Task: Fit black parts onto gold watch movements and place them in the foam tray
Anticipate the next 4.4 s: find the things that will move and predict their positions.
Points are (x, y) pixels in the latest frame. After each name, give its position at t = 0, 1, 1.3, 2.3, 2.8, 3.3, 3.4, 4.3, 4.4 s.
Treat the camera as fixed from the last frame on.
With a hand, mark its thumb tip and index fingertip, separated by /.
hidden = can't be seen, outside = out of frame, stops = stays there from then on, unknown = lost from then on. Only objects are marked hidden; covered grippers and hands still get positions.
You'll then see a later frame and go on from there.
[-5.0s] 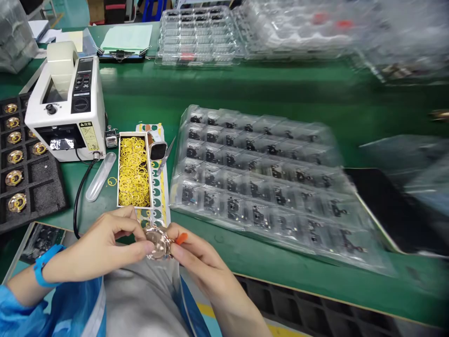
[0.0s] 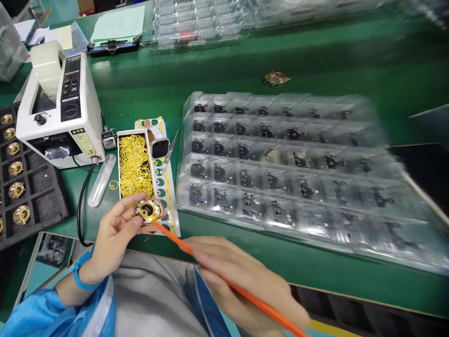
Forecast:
rose-gold watch case: (148, 211) (145, 225) (152, 227) (101, 203) (110, 201) (122, 206) (122, 208) (146, 216) (145, 217)
orange plastic stick: (228, 279) (252, 288) (180, 251) (196, 147) (308, 118) (298, 128) (311, 123) (189, 233) (202, 247)
left hand: (145, 215)/(147, 196) (159, 227)/(153, 220) (155, 227)/(162, 214) (99, 200)/(99, 189) (111, 199)/(110, 187) (119, 211)/(119, 188) (118, 210)/(119, 190) (156, 224)/(150, 230) (153, 225)/(147, 230)
right hand: (191, 259)/(181, 249) (205, 254)/(179, 250) (163, 226)/(160, 226) (197, 149)/(182, 147) (265, 133)/(254, 131) (260, 131)/(260, 131) (264, 140)/(251, 136) (163, 226)/(149, 211) (169, 231)/(152, 230)

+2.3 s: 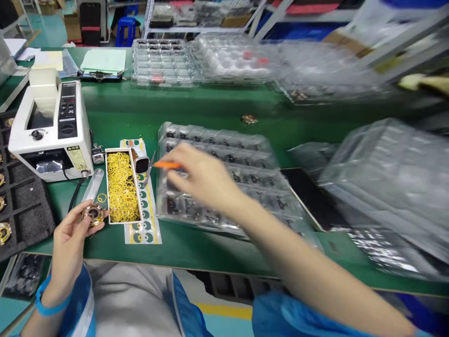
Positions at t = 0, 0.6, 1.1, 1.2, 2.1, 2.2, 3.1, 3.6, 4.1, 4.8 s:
rose-gold watch case: (93, 215) (102, 213) (114, 217) (113, 220) (136, 227) (134, 228) (135, 225) (133, 224) (130, 225) (123, 236)
orange plastic stick: (172, 166) (240, 150) (235, 156) (242, 153) (173, 237) (184, 248) (166, 223) (160, 223) (152, 219) (158, 246)
black round watch part: hidden hidden hidden hidden (143, 234) (140, 235) (134, 225) (133, 224) (130, 225) (123, 234)
left hand: (93, 212)/(91, 201) (103, 211)/(101, 200) (111, 222)/(110, 201) (111, 222)/(110, 203) (146, 233)/(140, 238) (143, 233)/(138, 239) (135, 233)/(134, 208) (135, 232)/(135, 209) (134, 223)/(130, 213) (137, 232)/(120, 229)
right hand: (173, 168)/(162, 165) (217, 158)/(210, 156) (213, 156)/(213, 156) (216, 163)/(208, 159) (152, 233)/(141, 220) (157, 237)/(143, 238) (140, 222)/(140, 230) (140, 220)/(138, 228) (135, 220)/(136, 225) (131, 229)/(127, 230)

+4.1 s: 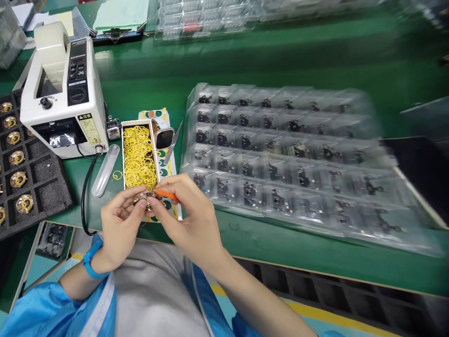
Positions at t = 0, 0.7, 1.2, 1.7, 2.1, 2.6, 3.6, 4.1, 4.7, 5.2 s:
rose-gold watch case: (146, 201) (138, 211) (143, 212) (145, 209) (144, 223) (142, 221) (167, 211) (173, 221) (171, 224) (169, 225)
orange plastic stick: (172, 196) (179, 224) (179, 227) (176, 222) (188, 239) (186, 250) (210, 234) (230, 235) (206, 226) (204, 224)
black round watch part: (146, 201) (137, 209) (143, 210) (144, 207) hidden hidden hidden hidden hidden hidden
left hand: (150, 199)/(146, 189) (153, 208)/(135, 205) (148, 209)/(152, 198) (152, 208)/(150, 198) (162, 222)/(146, 217) (157, 224)/(148, 221) (107, 185)/(97, 169) (73, 120)/(71, 130) (168, 224)/(165, 242) (166, 222)/(163, 238)
right hand: (152, 196)/(153, 202) (147, 205)/(142, 205) (154, 210)/(144, 210) (152, 208)/(147, 209) (160, 218)/(159, 227) (157, 224)/(159, 238) (172, 220)/(167, 233) (189, 229)/(178, 241) (189, 224)/(177, 236) (186, 225)/(173, 236)

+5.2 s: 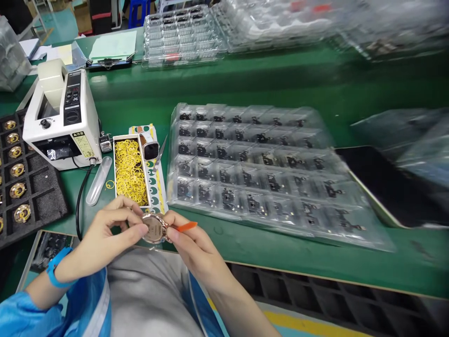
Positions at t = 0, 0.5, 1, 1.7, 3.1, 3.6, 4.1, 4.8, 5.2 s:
rose-gold watch case: (154, 227) (149, 229) (151, 234) (152, 234) (165, 266) (168, 185) (172, 102) stops
rose-gold watch case: (15, 152) (15, 152) (15, 152) (15, 152) (15, 152) (11, 161) (1, 157) (132, 214) (137, 215)
orange plastic stick: (184, 227) (182, 229) (181, 230) (181, 232) (191, 239) (198, 81) (269, 158) (194, 262) (196, 265)
left hand: (150, 225)/(148, 240) (149, 229)/(145, 242) (148, 232)/(144, 246) (147, 232)/(142, 248) (174, 296)/(181, 250) (14, 162)/(15, 166) outside (130, 214)/(134, 197) (137, 216)/(137, 197)
right hand: (167, 227)/(160, 240) (152, 227)/(153, 241) (155, 227)/(156, 246) (154, 229)/(156, 249) (165, 266)/(156, 272) (157, 82)/(179, 95) (281, 139)/(242, 165) (169, 250)/(153, 250) (163, 243)/(153, 243)

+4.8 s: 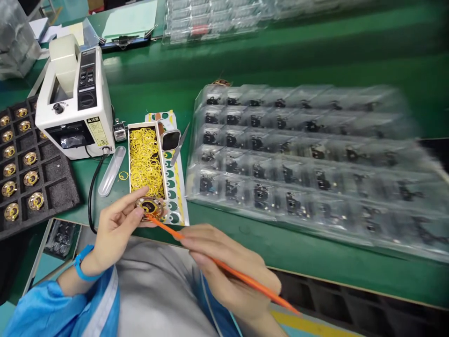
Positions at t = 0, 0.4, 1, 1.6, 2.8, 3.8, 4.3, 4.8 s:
rose-gold watch case: (149, 208) (155, 209) (155, 213) (159, 211) (117, 200) (121, 180) (123, 184) (126, 190)
orange plastic stick: (223, 265) (226, 268) (289, 272) (185, 233) (343, 100) (164, 149) (154, 173) (151, 177)
black round watch part: hidden hidden hidden hidden hidden (134, 183) (133, 190) (137, 195)
left hand: (147, 208)/(151, 189) (155, 210)/(154, 190) (166, 214)/(161, 201) (164, 226)/(169, 197) (121, 203)/(118, 186) (139, 188)/(136, 196) (139, 195)/(134, 204) (138, 199)/(135, 209)
right hand: (190, 248)/(173, 247) (185, 240)/(173, 240) (237, 246)/(210, 231) (171, 211)/(167, 211) (313, 106)/(333, 112) (142, 157)/(150, 169) (134, 184)/(140, 189) (144, 182)/(145, 191)

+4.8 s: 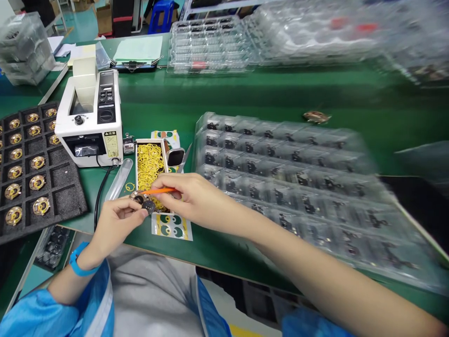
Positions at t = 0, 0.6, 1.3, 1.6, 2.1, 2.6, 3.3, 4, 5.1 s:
rose-gold watch case: (140, 200) (138, 201) (138, 201) (139, 202) (140, 204) (134, 201) (132, 203) (138, 210) (138, 211)
orange plastic stick: (163, 190) (164, 198) (167, 200) (167, 201) (168, 203) (169, 210) (157, 216) (176, 216) (180, 195)
black round watch part: (148, 206) (146, 206) (147, 208) (148, 210) (149, 211) (141, 207) (139, 210) (146, 221) (146, 221)
left hand: (151, 210)/(146, 220) (147, 213)/(150, 222) (146, 213)/(150, 224) (146, 215)/(152, 225) (147, 217)/(151, 228) (145, 214)/(143, 221) (144, 215)/(140, 226) (145, 224)/(141, 237) (148, 224)/(140, 235)
right hand: (155, 194)/(155, 203) (152, 204)/(156, 212) (152, 203)/(152, 213) (153, 207)/(153, 214) (156, 206)/(151, 213) (151, 206)/(147, 209) (150, 206)/(139, 208) (166, 206)/(161, 215) (164, 193)/(162, 203)

